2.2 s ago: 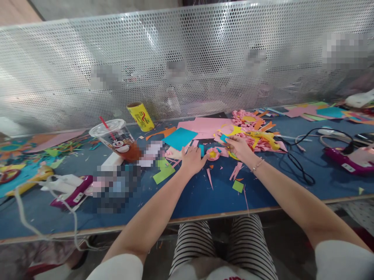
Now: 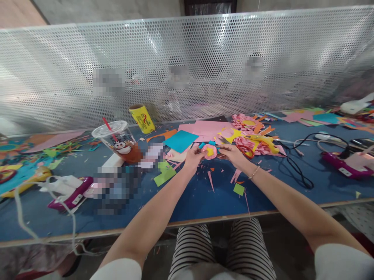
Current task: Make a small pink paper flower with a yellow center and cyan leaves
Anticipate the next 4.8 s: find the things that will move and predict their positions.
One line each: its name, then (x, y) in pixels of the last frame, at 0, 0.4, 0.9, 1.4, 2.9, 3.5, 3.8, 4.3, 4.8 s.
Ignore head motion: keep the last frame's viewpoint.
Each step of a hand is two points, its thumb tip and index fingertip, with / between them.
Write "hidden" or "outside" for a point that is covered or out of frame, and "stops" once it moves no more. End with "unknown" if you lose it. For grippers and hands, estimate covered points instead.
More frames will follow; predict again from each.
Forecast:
pink paper flower with yellow center and cyan leaves: (210, 152) (209, 152) (207, 152) (208, 151) (208, 150) (199, 151) (196, 153) (205, 156) (205, 158)
small folded cyan paper strip: (219, 142) (218, 149) (217, 149) (217, 149) (217, 151) (208, 154) (211, 157) (215, 161) (216, 156)
right hand: (217, 151)/(216, 148) (218, 150)/(216, 148) (217, 153)/(215, 149) (215, 154)/(214, 151) (218, 153)/(214, 150) (215, 152)/(210, 151) (214, 153)/(210, 154) (217, 157)/(213, 157) (219, 153)/(215, 152)

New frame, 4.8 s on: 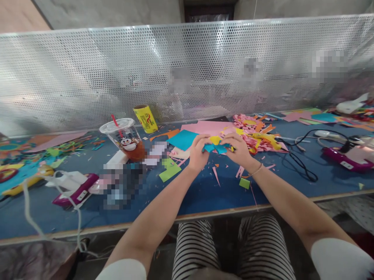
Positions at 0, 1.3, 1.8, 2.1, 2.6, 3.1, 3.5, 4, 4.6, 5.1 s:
pink paper flower with yellow center and cyan leaves: (215, 144) hidden (225, 149) stops
small folded cyan paper strip: (221, 149) (220, 155) (212, 146) (211, 145) (210, 143) (209, 142) (210, 143) stops
yellow hot glue gun: (266, 139) (266, 139) (265, 137) (264, 136) (260, 121) (232, 133) (230, 135) (231, 134) (233, 132) (237, 130)
left hand: (210, 146)/(213, 145) (221, 161)/(218, 156) (214, 146)/(208, 151) (212, 145)/(210, 148) (209, 142)/(205, 146) (208, 142)/(205, 147) (209, 143)/(207, 147) (209, 143)/(206, 147) (209, 142)/(205, 146) (212, 144)/(208, 146)

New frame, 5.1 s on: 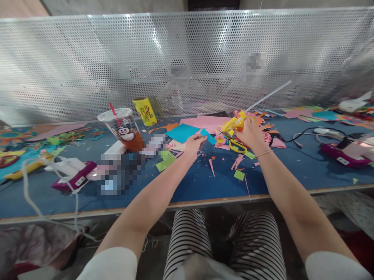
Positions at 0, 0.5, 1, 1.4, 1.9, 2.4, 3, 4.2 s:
yellow hot glue gun: (234, 124) (240, 135) (251, 138) stops
right hand: (236, 129)/(243, 121) (241, 138)/(248, 128) (218, 140)/(214, 138) (215, 138)/(217, 141) (215, 137)/(219, 137) (215, 135)/(220, 138) (214, 135)/(217, 137) (213, 137)/(215, 136)

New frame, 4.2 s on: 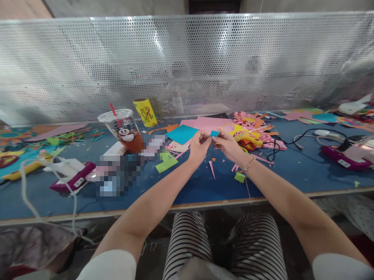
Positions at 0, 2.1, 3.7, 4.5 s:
yellow hot glue gun: (252, 140) (240, 134) (244, 122) (282, 135)
left hand: (212, 137)/(209, 138) (209, 137)/(208, 139) (210, 137)/(210, 137) (214, 146)/(216, 130)
right hand: (213, 138)/(216, 138) (241, 138)/(246, 136) (248, 129)/(254, 121) unknown

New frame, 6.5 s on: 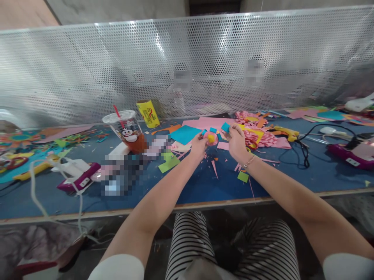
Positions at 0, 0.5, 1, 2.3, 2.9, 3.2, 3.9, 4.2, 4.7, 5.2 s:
pink paper flower with yellow center and cyan leaves: (211, 138) (207, 133) (207, 130) (208, 131) (213, 131) (213, 131) (214, 131) (213, 131) (210, 133) (215, 131)
small folded cyan paper strip: (226, 128) (226, 127) (218, 133) hidden hidden (215, 134) (214, 139) (214, 139) (202, 136) (205, 135)
left hand: (209, 142)/(205, 132) (205, 135)/(200, 135) (207, 133)/(200, 135) (209, 134)/(201, 136) (216, 138)/(207, 130) stops
right hand: (229, 129)/(232, 131) (229, 129)/(232, 130) (219, 132)/(222, 132) (217, 137)/(219, 133) (222, 132)/(222, 129) (224, 134)/(221, 133) (222, 139)/(217, 139) (222, 140)/(216, 139) (221, 140)/(219, 129) (216, 135)/(217, 134)

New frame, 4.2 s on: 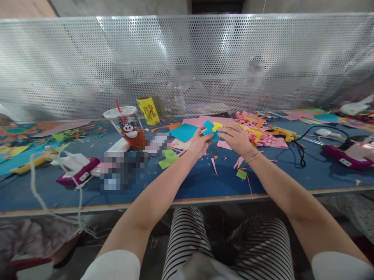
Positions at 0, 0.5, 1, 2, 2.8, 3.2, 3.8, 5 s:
pink paper flower with yellow center and cyan leaves: (214, 128) (211, 130) (217, 127) (213, 136) (209, 142) stops
small folded cyan paper strip: (214, 137) (203, 133) (205, 132) hidden hidden hidden hidden hidden
square cyan paper sheet: (184, 133) (184, 133) (184, 133) (185, 131) (185, 131) (189, 132) (194, 134) (192, 133)
left hand: (216, 135)/(206, 128) (213, 135)/(204, 128) (215, 136)/(207, 126) (191, 130)/(192, 133) (193, 137)/(188, 136) unknown
right hand: (222, 138)/(216, 137) (221, 138)/(219, 127) (216, 133)/(217, 132) (213, 138)/(216, 137) (212, 141)/(215, 138) (219, 137)/(219, 137) (203, 148)/(198, 139) (199, 158)/(192, 147)

